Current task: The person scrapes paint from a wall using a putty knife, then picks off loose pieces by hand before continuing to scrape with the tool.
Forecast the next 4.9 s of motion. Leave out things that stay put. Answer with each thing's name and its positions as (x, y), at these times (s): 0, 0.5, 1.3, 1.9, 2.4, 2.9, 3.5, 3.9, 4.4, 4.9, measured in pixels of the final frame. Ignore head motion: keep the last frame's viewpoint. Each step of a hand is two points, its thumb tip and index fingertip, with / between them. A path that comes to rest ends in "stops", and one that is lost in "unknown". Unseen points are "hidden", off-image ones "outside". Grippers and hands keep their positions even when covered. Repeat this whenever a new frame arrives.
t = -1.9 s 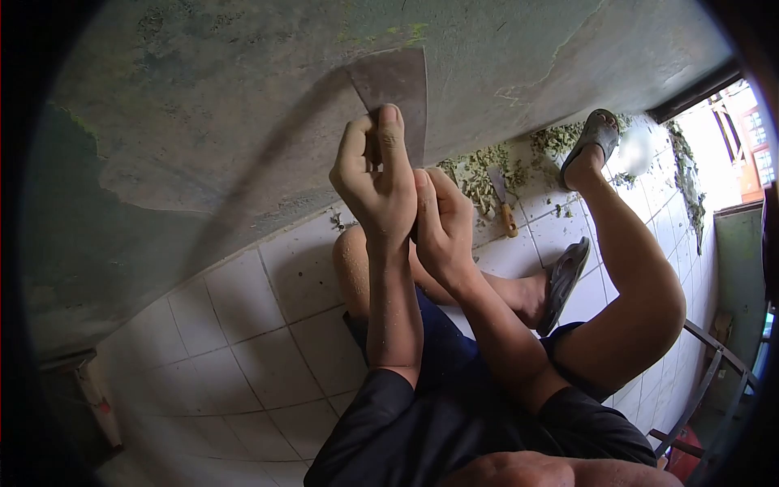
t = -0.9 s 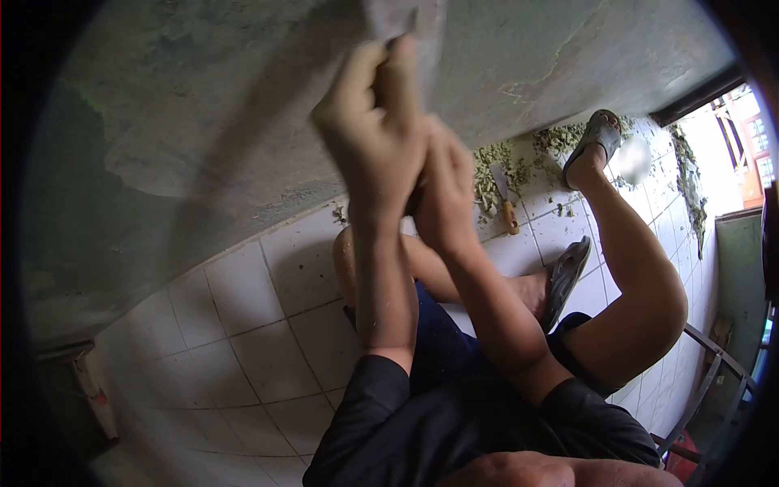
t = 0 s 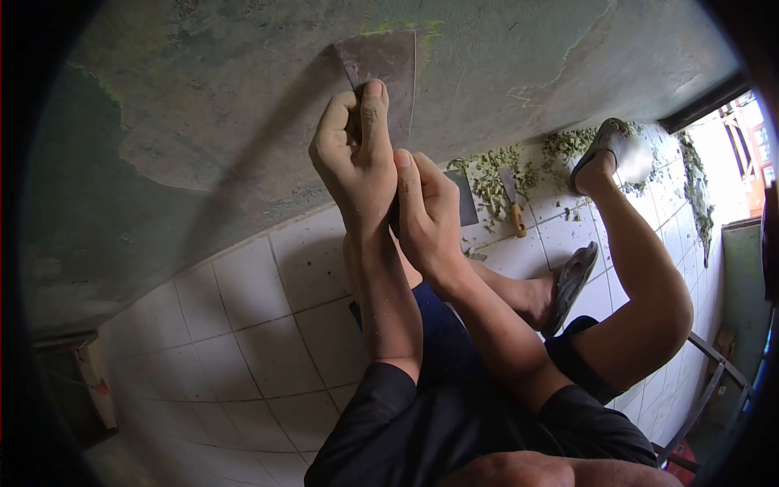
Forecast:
wide metal putty knife: (385, 71) (390, 50) (408, 63) (433, 86) (454, 107) (527, 147) (510, 137) (435, 56) (400, 88) (398, 79)
left hand: (372, 87)/(380, 119) (386, 66)/(384, 109) (396, 73)/(404, 107) outside/(554, 13) (435, 93)/(436, 136) (484, 180)/(467, 169) (474, 224)/(474, 209) (430, 151)/(433, 143) (418, 184)/(410, 190) (423, 174)/(414, 182)
right hand: (397, 159)/(394, 186) (411, 145)/(386, 164) (417, 152)/(411, 180) (553, 63)/(536, 58) (477, 155)/(458, 159) (526, 157)/(507, 170) (511, 148)/(494, 161) (439, 64)/(427, 92) (424, 60)/(399, 82) (423, 50)/(396, 73)

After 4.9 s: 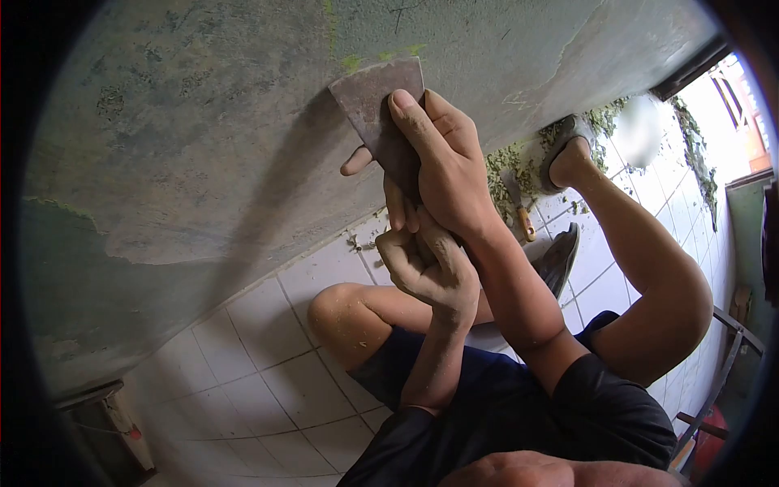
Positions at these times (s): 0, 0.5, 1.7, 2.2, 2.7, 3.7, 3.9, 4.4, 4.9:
wide metal putty knife: (382, 122) (381, 115) (352, 117) (372, 126) (385, 118) (412, 122) (408, 117) (400, 108) (401, 106)
left hand: (426, 222)/(417, 228) (429, 217)/(420, 229) (401, 220)/(392, 231) (392, 228)/(389, 247) (426, 211)/(419, 231) (448, 213)/(435, 230) (443, 215)/(432, 231) (439, 203)/(427, 221) (427, 197)/(416, 224)
right hand: (406, 89)/(378, 118) (406, 78)/(383, 116) (371, 82)/(354, 120) (396, 91)/(371, 124) (403, 78)/(386, 115) (445, 82)/(423, 117) unknown

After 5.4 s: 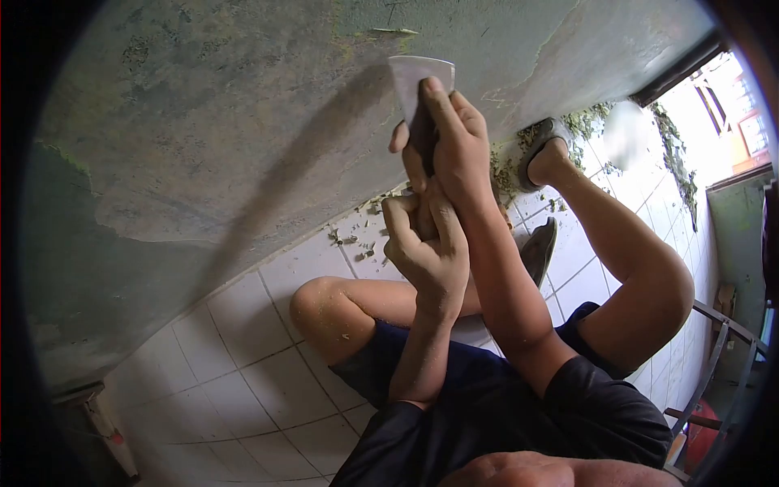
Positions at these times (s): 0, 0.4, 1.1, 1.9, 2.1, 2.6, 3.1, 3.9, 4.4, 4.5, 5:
wide metal putty knife: (415, 105) (389, 104) (398, 103) (419, 65) (460, 68) (399, 98) (397, 77) (369, 97) (369, 77) (367, 78) (336, 112)
left hand: (439, 186)/(426, 209) (420, 189)/(409, 210) (431, 190)/(420, 209) (427, 154)/(412, 174) (465, 153)/(450, 179) (421, 186)/(413, 202) (411, 161)/(404, 192) (401, 186)/(394, 203) (390, 167)/(383, 194) (382, 170)/(374, 196) (371, 197)/(374, 221)
right hand: (436, 78)/(419, 107) (411, 72)/(392, 103) (423, 72)/(406, 107) (444, 41)/(410, 64) (483, 50)/(452, 66) (425, 66)/(405, 94) (418, 46)/(398, 78) (389, 60)/(378, 97) (392, 44)/(371, 81) (388, 41)/(364, 77) (362, 78)/(341, 101)

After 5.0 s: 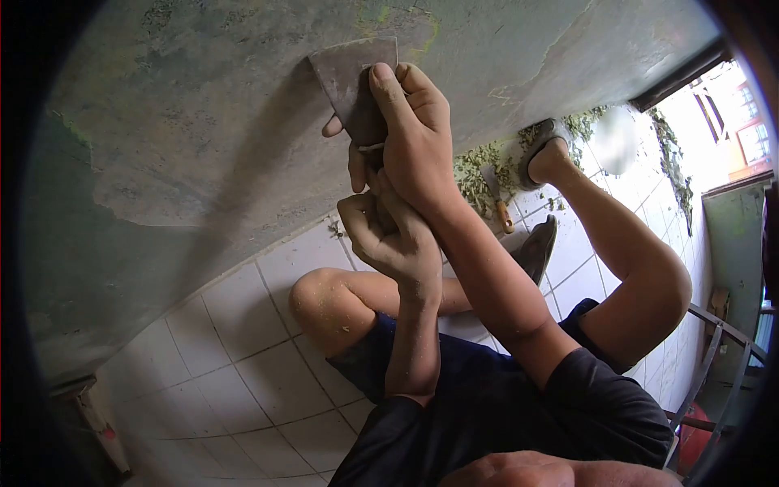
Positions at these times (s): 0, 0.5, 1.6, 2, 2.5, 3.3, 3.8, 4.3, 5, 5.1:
wide metal putty knife: (354, 95) (359, 81) (399, 65) (396, 53) (485, 12) (361, 66) (344, 83) (352, 22) (366, 45) (381, 18)
left hand: (383, 184)/(384, 208) (394, 171)/(388, 199) (423, 155)/(410, 182) (401, 142)/(388, 177) (473, 118)/(452, 142) (390, 161)/(382, 194) (389, 186)/(383, 200) (387, 138)/(379, 169) (407, 149)/(397, 176) (414, 134)/(399, 162)
right hand: (385, 62)/(360, 84) (389, 44)/(363, 70) (429, 26)/(401, 52) (422, 21)/(385, 42) (517, 1)/(486, 23) (385, 23)/(366, 58) (367, 45)/(360, 87) outside/(363, 19) (399, 4)/(372, 43) outside/(381, 17)

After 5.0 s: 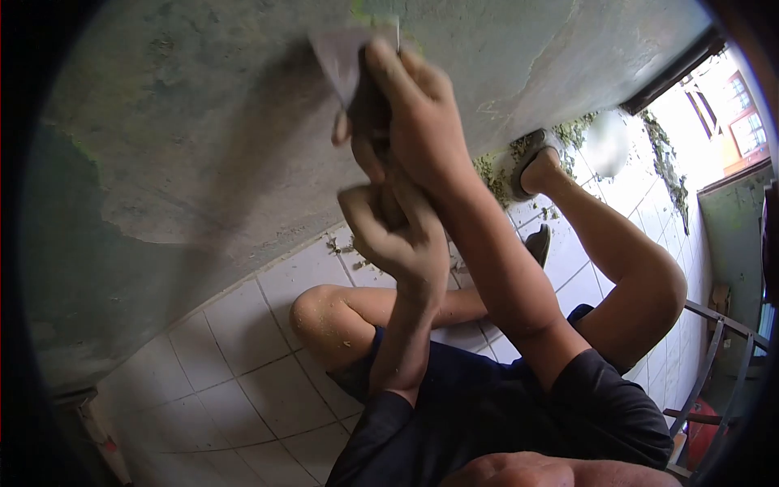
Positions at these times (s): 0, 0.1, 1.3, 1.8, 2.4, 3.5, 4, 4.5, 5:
wide metal putty knife: (353, 75) (364, 51) (386, 78) (394, 77) (407, 72) (409, 99) (408, 92) (416, 66) (410, 62)
left hand: (394, 171)/(387, 196) (400, 158)/(387, 184) (420, 177)/(405, 195) (420, 172)/(408, 188) (431, 163)/(415, 181) (439, 168)/(423, 191) (440, 172)/(424, 190) (449, 165)/(430, 182) (436, 162)/(421, 177)
right hand: (381, 36)/(359, 74) (394, 10)/(365, 50) (410, 54)/(377, 80) (420, 48)/(391, 82) (435, 44)/(402, 73) (432, 64)/(404, 95) (431, 66)/(404, 95) (444, 46)/(410, 76) (433, 37)/(412, 79)

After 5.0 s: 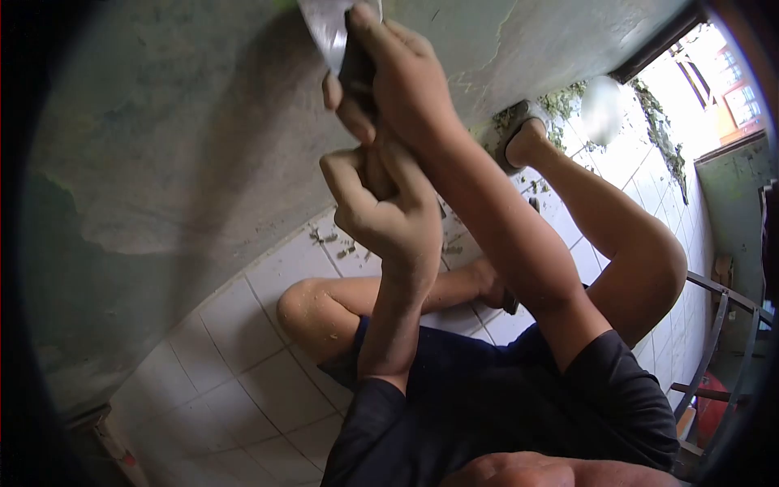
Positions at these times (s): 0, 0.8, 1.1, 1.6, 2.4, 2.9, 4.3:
wide metal putty knife: (341, 39) (332, 40) (323, 49) (306, 49) (289, 66) (285, 55) (286, 70)
left hand: (384, 140)/(371, 158) (380, 138)/(368, 160) (376, 155)/(366, 173) (361, 151)/(350, 168) (344, 156)/(340, 176) (337, 155)/(333, 172) (350, 165)/(341, 179)
right hand: (362, 9)/(346, 56) outside/(329, 43) (338, 20)/(329, 72) (323, 5)/(309, 53) (303, 19)/(296, 67) (298, 7)/(286, 58) (301, 24)/(291, 78)

